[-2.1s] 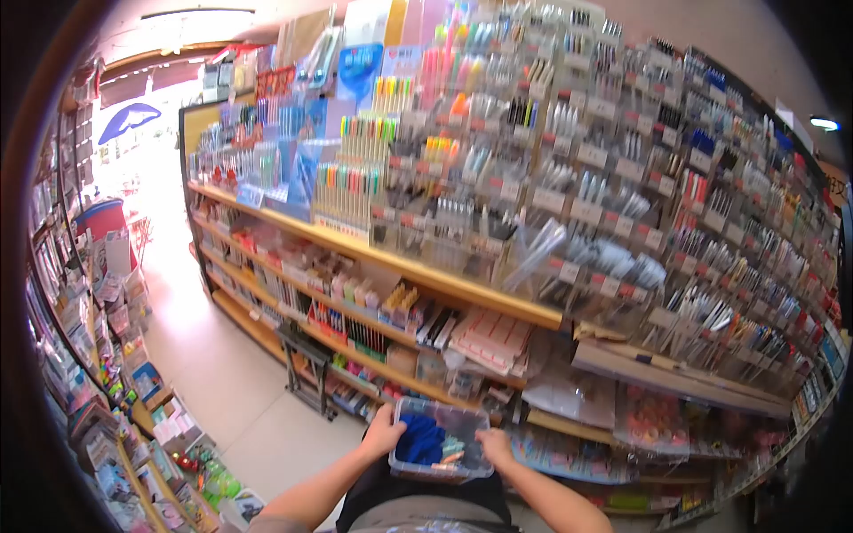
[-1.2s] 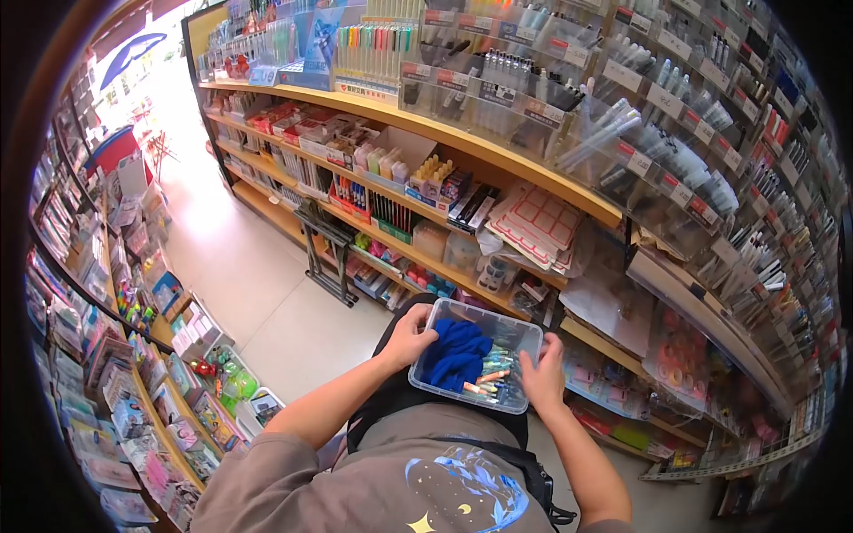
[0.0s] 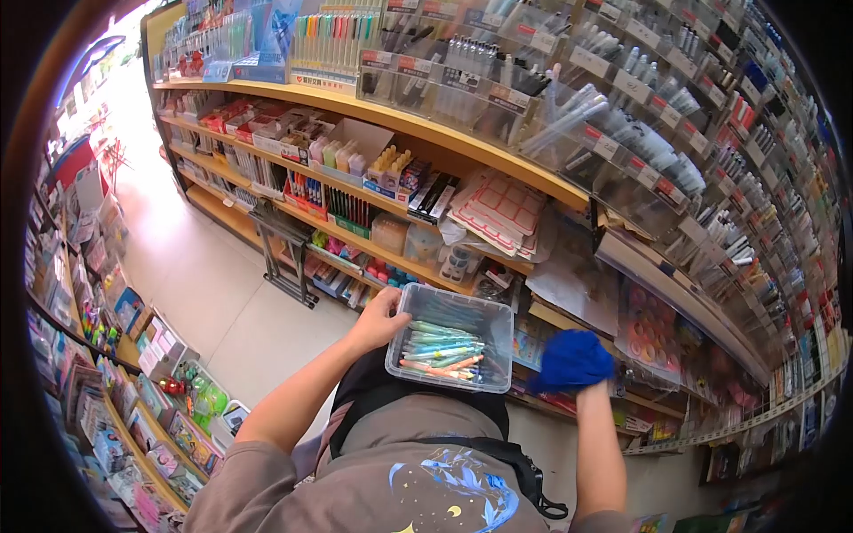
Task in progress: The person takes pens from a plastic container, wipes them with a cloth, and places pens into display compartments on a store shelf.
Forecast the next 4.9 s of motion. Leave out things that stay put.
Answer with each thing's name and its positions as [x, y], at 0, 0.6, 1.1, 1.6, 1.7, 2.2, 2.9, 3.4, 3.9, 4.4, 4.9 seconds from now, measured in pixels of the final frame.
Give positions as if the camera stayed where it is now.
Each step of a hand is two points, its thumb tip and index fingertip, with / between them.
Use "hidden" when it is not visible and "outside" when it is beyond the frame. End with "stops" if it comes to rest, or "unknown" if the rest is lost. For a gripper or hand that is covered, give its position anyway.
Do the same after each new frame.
blue cloth: [573, 361] [541, 319] [562, 323] [544, 294] [538, 287] [463, 282] [480, 282] [489, 299] [497, 298] [494, 298] [500, 300]
mint green pen: hidden hidden [470, 322] [459, 308] [453, 302] [447, 321] [446, 312] [449, 327] [463, 332] [453, 306] [455, 282]
left hand: [407, 316]/[407, 302] [440, 334]/[444, 331] [448, 335]/[447, 328] [450, 318]/[468, 320] [441, 313]/[463, 313] [450, 317]/[452, 321] [447, 317]/[446, 314] [458, 334]/[449, 319] [468, 287]/[472, 286] [457, 281]/[457, 282] [446, 251]/[449, 251]
right hand: [590, 320]/[587, 317] [574, 292]/[556, 291] [589, 300]/[567, 303] [562, 281]/[540, 277] [548, 273]/[529, 269] [462, 277]/[458, 275] [450, 290]/[456, 278] [447, 305]/[440, 312] [462, 309]/[460, 307] stops

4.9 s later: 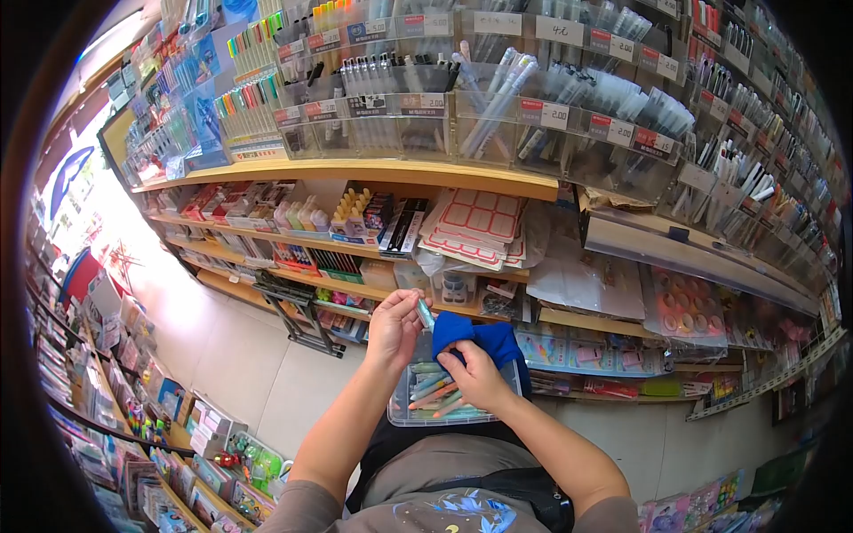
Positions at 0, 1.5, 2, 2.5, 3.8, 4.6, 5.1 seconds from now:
blue cloth: [475, 338] [490, 350] [526, 367] [516, 357] [482, 345] [549, 313] [496, 347]
mint green pen: [431, 324] [478, 285] hidden hidden hidden hidden hidden
left hand: [412, 293]/[416, 293] [481, 257]/[487, 266] [599, 271]/[581, 252] [593, 265]/[585, 255] outside/[546, 525] [479, 377]/[484, 372] [439, 383]/[446, 373]
right hand: [441, 358]/[441, 352] [462, 356]/[467, 352] [460, 377]/[458, 363] [476, 357]/[477, 349] [507, 326]/[483, 321] [590, 306]/[566, 293] [523, 329]/[500, 324]

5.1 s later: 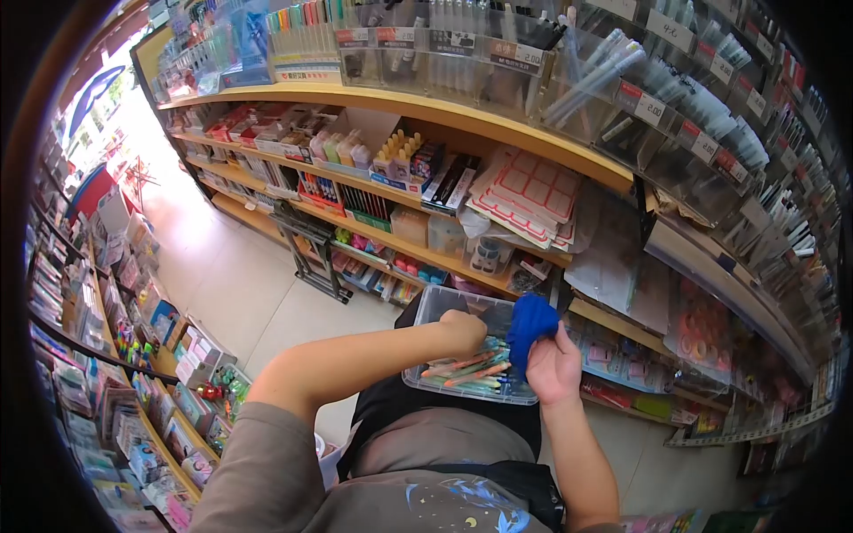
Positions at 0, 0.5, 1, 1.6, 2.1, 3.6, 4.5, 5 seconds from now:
blue cloth: [530, 329] [530, 321] [512, 332] [514, 316] [507, 320] [526, 325] [508, 345] [514, 348]
light blue pen: hidden [506, 294] [489, 281] [491, 276] [593, 374] [522, 322] [489, 294] [478, 274]
left hand: [458, 354]/[466, 344] [502, 312]/[496, 315] [496, 303]/[496, 300] [498, 301]/[506, 286] [579, 364]/[586, 351] [502, 323]/[489, 332] [480, 255]/[489, 259] [452, 229]/[461, 231]
right hand: [562, 317]/[540, 306] [544, 326]/[550, 301] [541, 323]/[531, 314] [525, 315]/[529, 315] [569, 323]/[564, 332] [543, 287]/[517, 300] [499, 308]/[484, 312] [497, 319]/[493, 325]

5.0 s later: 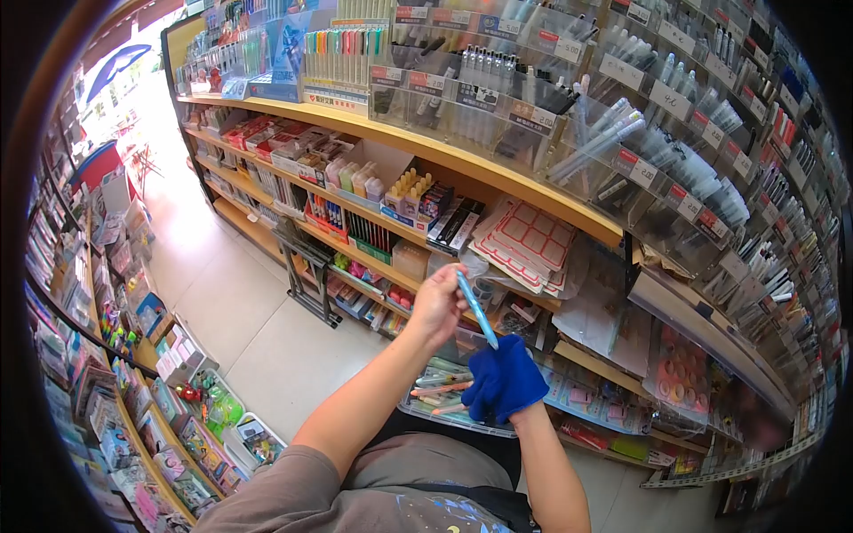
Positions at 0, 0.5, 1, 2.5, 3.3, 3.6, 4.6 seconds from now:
blue cloth: [504, 380] [507, 381] [511, 389] [536, 379] [528, 378] [527, 377] [513, 387]
light blue pen: [477, 310] [508, 319] [592, 335] [605, 330] stops
pale green and yellow pen: hidden hidden hidden hidden [510, 379] [511, 379] [505, 352]
left hand: [457, 267]/[465, 270] [522, 323]/[518, 329] [616, 325]/[591, 334] [459, 381]/[454, 370] [502, 398]/[487, 397] [518, 391]/[495, 385] [517, 331]/[521, 342]
right hand: [491, 353]/[486, 358] [501, 350]/[491, 337] [490, 357]/[476, 359] [560, 344]/[537, 347] [542, 344]/[526, 353] [542, 348]/[521, 347] [504, 356]/[491, 344]

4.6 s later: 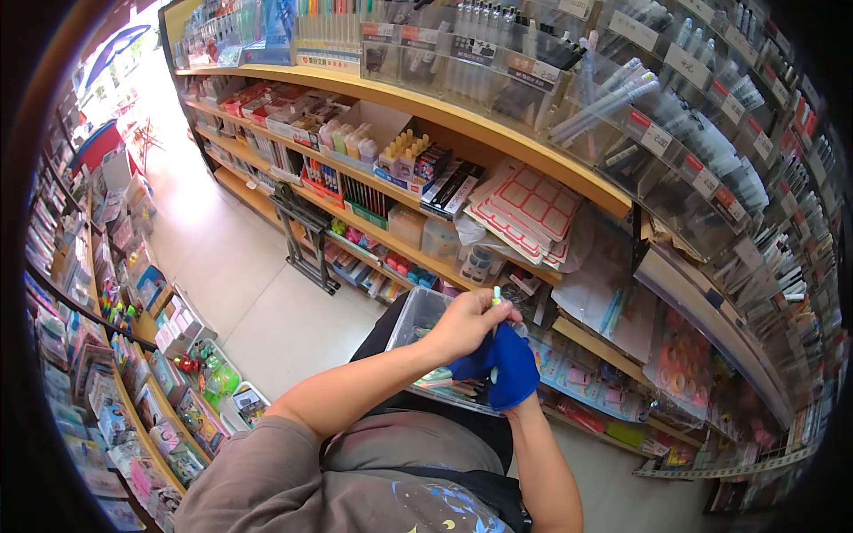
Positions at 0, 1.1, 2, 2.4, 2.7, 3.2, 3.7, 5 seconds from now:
blue cloth: [504, 365] [491, 370] [513, 374] [539, 360] [531, 356] [519, 349] [523, 350] [498, 364]
pale green and yellow pen: [496, 326] [552, 283] [590, 298] [602, 303] stops
peach orange pen: hidden hidden hidden [450, 357] [447, 359] [482, 321] [503, 339] [483, 314]
left hand: [510, 304]/[515, 317] [558, 300]/[551, 304] [602, 303]/[594, 294] [568, 294]/[566, 287] [435, 362]/[436, 352] [458, 345]/[458, 337] [496, 353]/[499, 361] [482, 282]/[477, 290]
right hand: [495, 331]/[482, 316] [465, 349]/[460, 361] [506, 341]/[489, 345] [566, 338]/[547, 332] [558, 337]/[543, 319] [526, 326]/[519, 313] [540, 317]/[518, 324] [487, 330]/[479, 349]

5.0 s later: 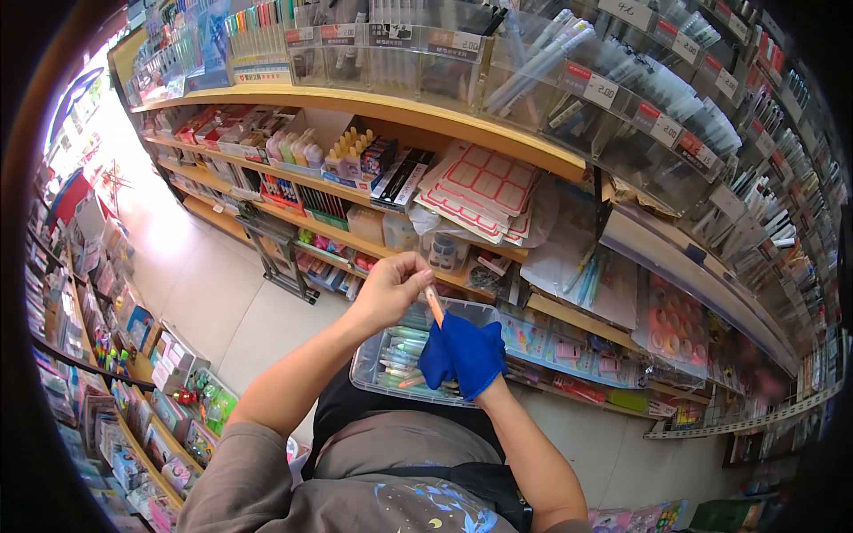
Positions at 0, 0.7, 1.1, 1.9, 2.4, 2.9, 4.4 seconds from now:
blue cloth: [464, 354] [465, 364] [472, 352] [477, 359] [492, 365] [492, 353] [492, 343]
peach orange pen: [435, 306] [396, 242] [459, 314] [561, 280] [561, 272] [561, 265] [561, 265]
left hand: [434, 272]/[431, 280] [392, 221]/[399, 233] [458, 285]/[463, 298] [581, 266]/[562, 271] [587, 246]/[585, 238] [528, 264]/[525, 258] [429, 351]/[423, 360]
right hand: [447, 321]/[441, 342] [452, 332]/[445, 349] [467, 316]/[451, 328] [444, 351]/[438, 333] [448, 354]/[441, 339] [497, 323]/[478, 332] [518, 313]/[495, 314]

